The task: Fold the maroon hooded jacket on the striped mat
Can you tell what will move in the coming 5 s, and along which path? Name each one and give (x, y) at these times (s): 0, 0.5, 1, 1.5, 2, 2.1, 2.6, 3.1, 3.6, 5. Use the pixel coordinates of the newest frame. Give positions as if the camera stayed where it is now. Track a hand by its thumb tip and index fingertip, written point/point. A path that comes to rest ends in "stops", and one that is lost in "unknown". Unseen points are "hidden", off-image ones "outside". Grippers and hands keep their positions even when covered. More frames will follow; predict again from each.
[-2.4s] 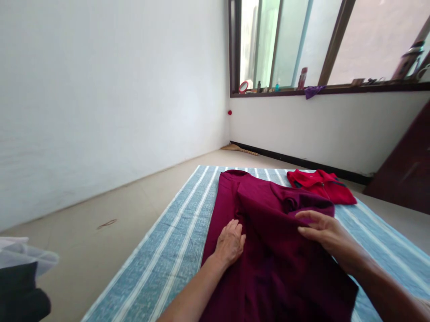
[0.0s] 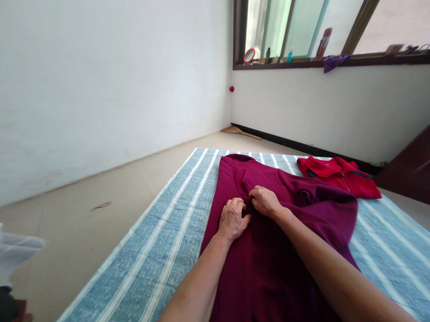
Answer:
left hand: (249, 216)/(248, 209) (253, 220)/(253, 210) (252, 220)/(252, 212) (252, 220)/(251, 205) (252, 220)/(253, 205) (252, 220)/(254, 204) (253, 220)/(256, 202) (254, 220)/(257, 203) (255, 219)/(260, 205) (254, 216)/(254, 203)
right hand: (255, 198)/(250, 199) (255, 199)/(251, 200) (257, 205)/(254, 203) (259, 204)/(255, 202) (261, 201)/(256, 199) (261, 200)/(256, 199) (265, 199)/(260, 195) (263, 199)/(258, 194) (263, 202)/(256, 193) (265, 202)/(259, 188)

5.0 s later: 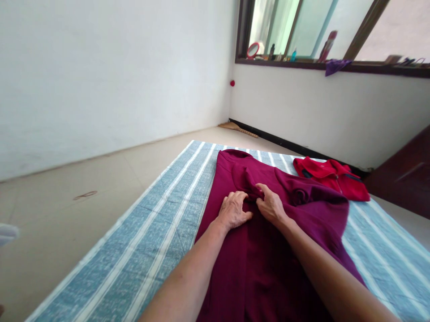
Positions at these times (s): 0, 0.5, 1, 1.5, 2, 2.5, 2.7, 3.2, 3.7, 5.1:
left hand: (249, 213)/(249, 200) (246, 210)/(246, 202) (235, 202)/(242, 200) (234, 202)/(241, 198) (238, 204)/(242, 200) (235, 198)/(240, 198) (238, 196)/(240, 199) (239, 199)/(243, 198) (240, 205)/(242, 199) (236, 209)/(247, 202)
right hand: (260, 200)/(256, 185) (257, 201)/(249, 195) (250, 197)/(250, 198) (249, 196)/(249, 197) (248, 197)/(250, 199) (243, 202)/(246, 205) (240, 205)/(246, 205) (242, 208)/(245, 199) (241, 211)/(245, 199) (326, 239)/(331, 245)

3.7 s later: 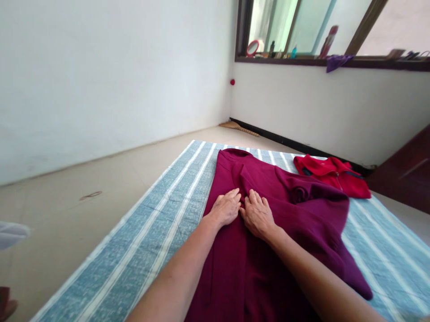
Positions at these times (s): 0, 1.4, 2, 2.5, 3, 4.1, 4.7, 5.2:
maroon hooded jacket: (272, 233) (271, 235) (278, 246) (274, 256) (281, 273) (268, 268) (271, 242) (264, 223)
right hand: (241, 209)/(245, 197) (325, 236)/(330, 242) (247, 283)/(240, 268) outside outside (266, 232)/(265, 220) (299, 234)/(300, 226) (323, 222)/(321, 212)

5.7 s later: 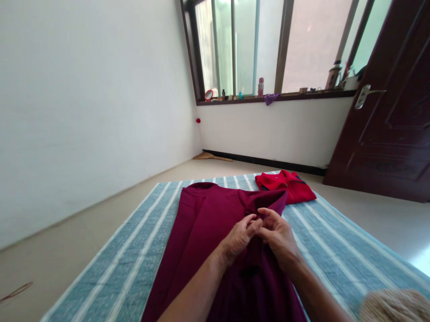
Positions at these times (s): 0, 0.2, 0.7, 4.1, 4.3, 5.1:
maroon hooded jacket: (225, 249) (224, 250) (228, 258) (199, 258) (198, 270) (197, 289)
right hand: (255, 227)/(258, 212) (254, 226)/(256, 215) (279, 280)/(286, 286) outside (193, 314)/outside outside

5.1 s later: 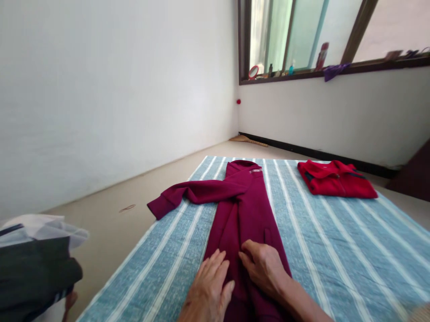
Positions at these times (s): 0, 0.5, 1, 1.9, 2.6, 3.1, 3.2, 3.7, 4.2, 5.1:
maroon hooded jacket: (242, 231) (244, 226) (248, 220) (247, 216) (243, 217) (242, 215) (243, 215) (245, 212) (245, 205) (241, 216)
left hand: (228, 285)/(232, 264) (237, 216)/(236, 212) (244, 194)/(244, 193) (249, 182)/(251, 185) (237, 192)/(236, 184) (231, 170)/(230, 170) (232, 170)/(231, 170) (265, 184)/(264, 181) (266, 176)/(259, 170) (245, 174)/(242, 170)
right hand: (243, 254)/(246, 262) (274, 211)/(272, 214) (273, 210)/(272, 210) (271, 213)/(272, 207) (259, 221)/(260, 209) (259, 221)/(259, 209) (259, 220)/(259, 208) (259, 222)/(259, 208) (257, 221)/(258, 209) (260, 218)/(261, 208)

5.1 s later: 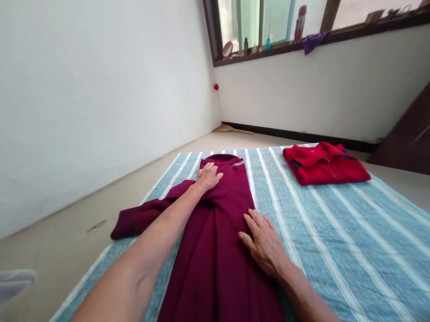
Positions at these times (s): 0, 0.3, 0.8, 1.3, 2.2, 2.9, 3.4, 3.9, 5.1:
maroon hooded jacket: (218, 231) (221, 255) (219, 290) (220, 295) (218, 307) (225, 292) (224, 303) (224, 284) (230, 282)
left hand: (222, 174)/(219, 169) (228, 249)/(235, 230) outside outside outside/(215, 274) (235, 233)/(238, 237) unknown
right hand: (241, 233)/(243, 216) (268, 211)/(258, 210) (253, 252)/(246, 242) (254, 270)/(248, 255) outside outside outside outside (258, 258)/(250, 244)

